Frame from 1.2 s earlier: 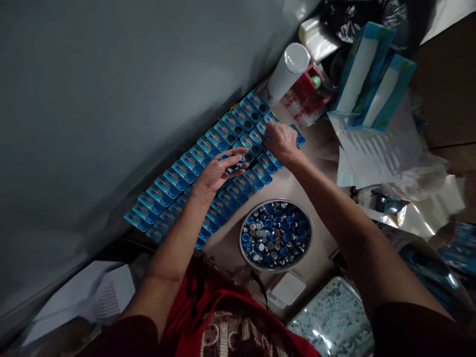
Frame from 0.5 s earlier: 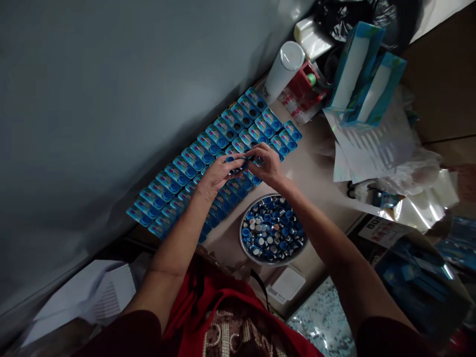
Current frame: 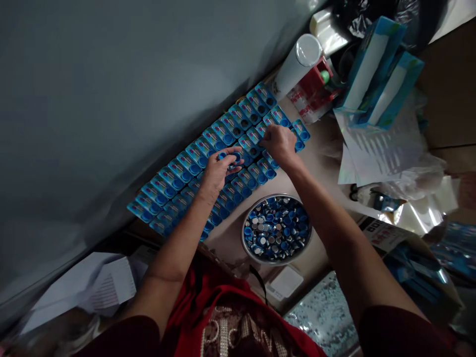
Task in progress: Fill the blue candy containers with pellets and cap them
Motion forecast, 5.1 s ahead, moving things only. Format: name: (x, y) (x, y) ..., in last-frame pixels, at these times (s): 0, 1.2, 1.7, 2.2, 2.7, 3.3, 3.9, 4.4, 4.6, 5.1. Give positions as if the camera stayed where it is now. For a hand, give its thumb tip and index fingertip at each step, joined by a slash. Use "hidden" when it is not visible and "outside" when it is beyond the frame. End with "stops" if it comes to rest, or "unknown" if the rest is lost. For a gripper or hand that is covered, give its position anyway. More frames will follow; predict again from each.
handful of blue caps: (231, 160) (229, 162) (234, 149) (233, 133) (232, 136) (237, 141) (235, 140) (232, 136) (231, 137) (234, 141)
left hand: (238, 156)/(240, 150) (230, 147)/(238, 151) (239, 133)/(242, 134) (227, 101)/(245, 115) (226, 106)/(245, 118) (250, 127)/(246, 125) (247, 128)/(243, 128) (239, 123)/(236, 125) (248, 124)/(240, 129) (239, 132)/(243, 128)
right hand: (264, 141)/(264, 138) (252, 144)/(254, 140) (262, 128)/(258, 126) unknown

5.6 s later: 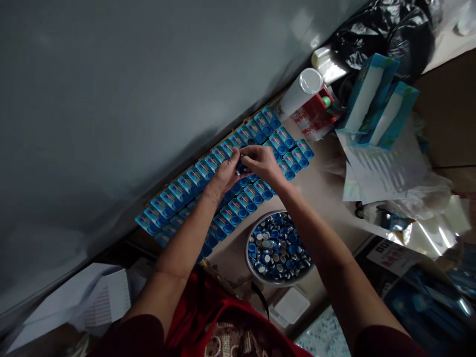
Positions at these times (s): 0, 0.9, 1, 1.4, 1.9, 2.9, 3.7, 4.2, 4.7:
metal bowl of blue caps: (280, 248) (280, 248) (280, 248) (280, 248) (280, 248) (278, 243) (351, 237) (349, 232) (349, 232)
handful of blue caps: (242, 167) (230, 170) (229, 173) (239, 181) (230, 192) hidden hidden hidden hidden
open teal display box: (368, 95) (368, 95) (368, 95) (368, 95) (368, 95) (368, 95) (368, 95) (368, 95) (313, 192)
left hand: (244, 143)/(250, 152) (223, 151)/(234, 159) (225, 155)/(234, 161) (238, 172)/(244, 171) (236, 182)/(239, 183) (252, 248)/(244, 233) (318, 233)/(310, 210) (352, 134)/(355, 127) (296, 220)/(294, 226)
right hand: (242, 161)/(235, 161) (242, 155)/(237, 155) (239, 167)/(230, 166) (247, 169)/(240, 169) unknown

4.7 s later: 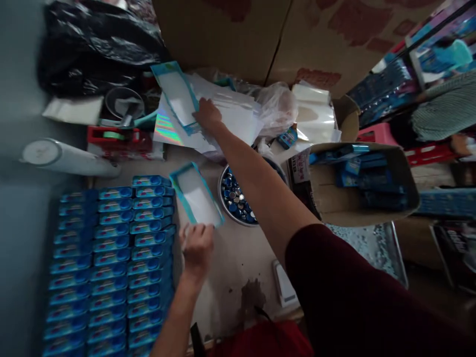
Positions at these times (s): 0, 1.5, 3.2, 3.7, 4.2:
open teal display box: (196, 196) (191, 253) stops
open teal display box: (177, 96) (232, 240) (216, 270) stops
left hand: (206, 231)/(215, 234) (238, 246)/(237, 241) unknown
right hand: (201, 107)/(204, 101) (240, 270)/(243, 246) (245, 297)/(234, 296) (237, 300)/(233, 278) (236, 272)/(232, 263)

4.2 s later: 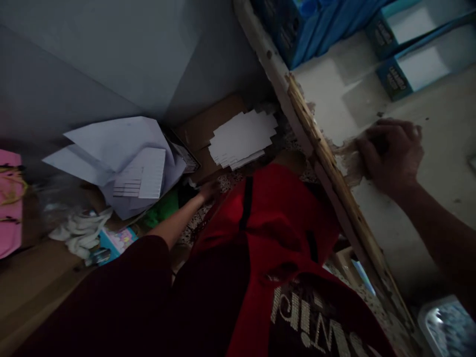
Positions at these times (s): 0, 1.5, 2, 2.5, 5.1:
stack of white box blanks: (242, 138) hidden (239, 124) (308, 107) (340, 211)
right hand: (359, 138)/(366, 130) (360, 141)/(370, 134) (361, 137)/(364, 136) (456, 204)/outside (411, 209)/(444, 192)

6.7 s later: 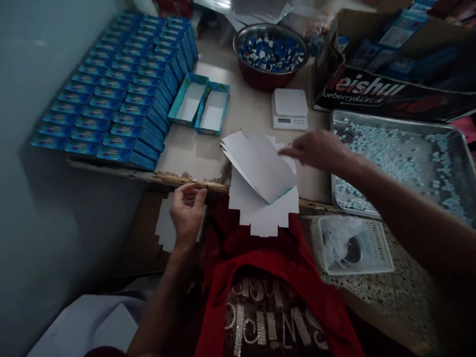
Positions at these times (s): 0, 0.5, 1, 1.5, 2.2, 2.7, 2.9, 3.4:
white and teal box blank: (259, 167) (260, 180) (269, 192) (272, 194) (268, 194) (278, 184) (280, 180) (281, 179)
left hand: (204, 186)/(194, 184) (244, 166)/(244, 151) (259, 177)/(259, 165) (264, 162)/(261, 161) (255, 173)/(257, 168) (235, 194)/(250, 181) (255, 194)/(265, 186) (273, 178)/(266, 182)
right hand: (274, 163)/(293, 163) (277, 163)/(265, 149) (281, 175)/(270, 168) (273, 173)/(269, 157) (262, 165)/(261, 163) (247, 155)/(258, 163) (251, 156)/(253, 161) (274, 158)/(265, 159)

